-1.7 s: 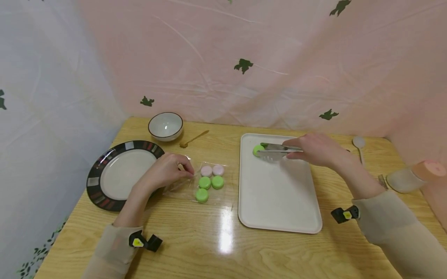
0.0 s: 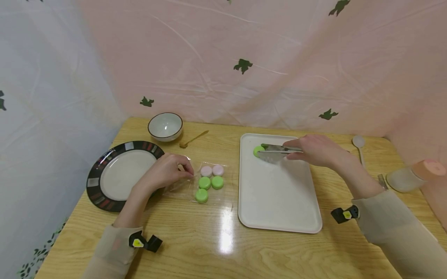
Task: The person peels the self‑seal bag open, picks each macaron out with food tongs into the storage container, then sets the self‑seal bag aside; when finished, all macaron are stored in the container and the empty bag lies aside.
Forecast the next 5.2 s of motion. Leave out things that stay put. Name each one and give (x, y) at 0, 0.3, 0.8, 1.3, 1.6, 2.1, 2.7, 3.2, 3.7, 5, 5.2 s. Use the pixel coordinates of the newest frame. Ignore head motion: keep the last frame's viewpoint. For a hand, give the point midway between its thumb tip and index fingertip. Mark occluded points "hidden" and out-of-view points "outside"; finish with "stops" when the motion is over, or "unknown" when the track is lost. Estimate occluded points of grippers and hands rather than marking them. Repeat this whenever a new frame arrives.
metal food tongs: (285, 150) (285, 150) (286, 148) (265, 172) (258, 177) (258, 177) (248, 176) (245, 176) stops
right hand: (287, 155) (287, 155) (287, 153) (266, 177) (260, 183) (261, 184) (254, 184) (250, 184) stops

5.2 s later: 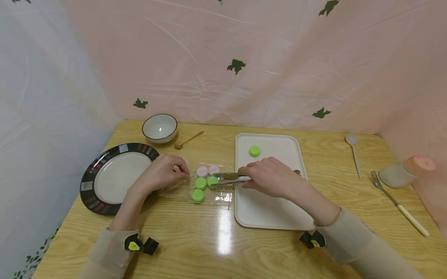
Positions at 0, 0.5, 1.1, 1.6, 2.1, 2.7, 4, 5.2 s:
metal food tongs: (239, 177) (239, 178) (239, 177) (238, 177) (245, 175) (298, 159) (303, 154) (302, 153)
green macaron: (212, 182) (213, 182) (213, 182) (213, 182) (219, 180) (271, 158) (277, 153) (277, 153)
right hand: (245, 184) (245, 185) (245, 185) (244, 185) (251, 182) (300, 165) (305, 161) (305, 160)

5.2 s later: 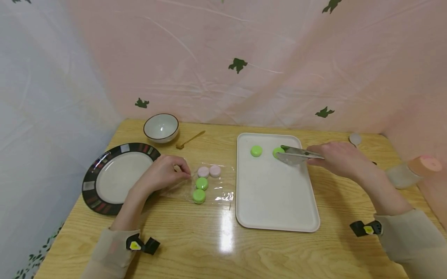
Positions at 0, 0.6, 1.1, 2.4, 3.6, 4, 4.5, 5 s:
metal food tongs: (305, 153) (304, 153) (306, 153) (252, 176) (245, 173) (241, 170) (240, 169) (239, 167)
right hand: (307, 160) (307, 161) (307, 157) (260, 183) (253, 180) (250, 178) (249, 177) (247, 176)

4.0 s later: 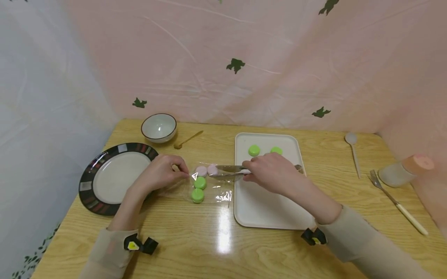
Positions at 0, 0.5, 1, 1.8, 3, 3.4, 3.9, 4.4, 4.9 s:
metal food tongs: (240, 170) (238, 168) (237, 167) (238, 166) (237, 168) (236, 168) (236, 168) (250, 165) (290, 163)
pink macaron: (212, 170) (212, 169) (212, 168) (213, 168) (213, 170) (213, 169) (212, 170) (223, 167) (262, 160)
right hand: (248, 178) (247, 176) (245, 175) (245, 175) (244, 176) (244, 175) (244, 175) (257, 174) (294, 171)

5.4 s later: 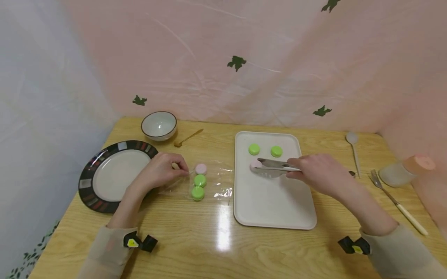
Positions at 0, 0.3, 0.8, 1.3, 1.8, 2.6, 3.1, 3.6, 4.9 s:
metal food tongs: (284, 166) (282, 167) (282, 167) (282, 167) (282, 167) (282, 167) (283, 167) (263, 167) (240, 175)
right hand: (289, 174) (288, 174) (288, 174) (288, 174) (288, 175) (288, 175) (288, 176) (269, 175) (246, 183)

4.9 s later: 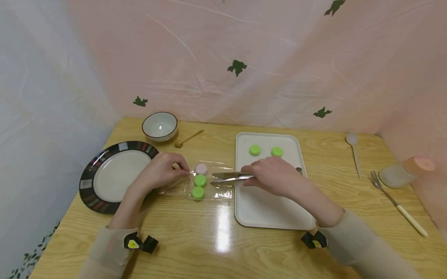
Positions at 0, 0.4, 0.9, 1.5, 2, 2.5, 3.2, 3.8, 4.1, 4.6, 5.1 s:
metal food tongs: (241, 176) (236, 176) (231, 176) (228, 175) (228, 175) (231, 176) (230, 176) (236, 176) (251, 171) (301, 167) (310, 172)
green macaron: (200, 181) (200, 181) (200, 181) (201, 180) (201, 180) (203, 180) (203, 180) (208, 180) (222, 174) (270, 164) (279, 168)
right hand: (247, 184) (240, 183) (236, 182) (234, 182) (234, 182) (236, 182) (236, 183) (241, 182) (259, 179) (306, 174) (315, 177)

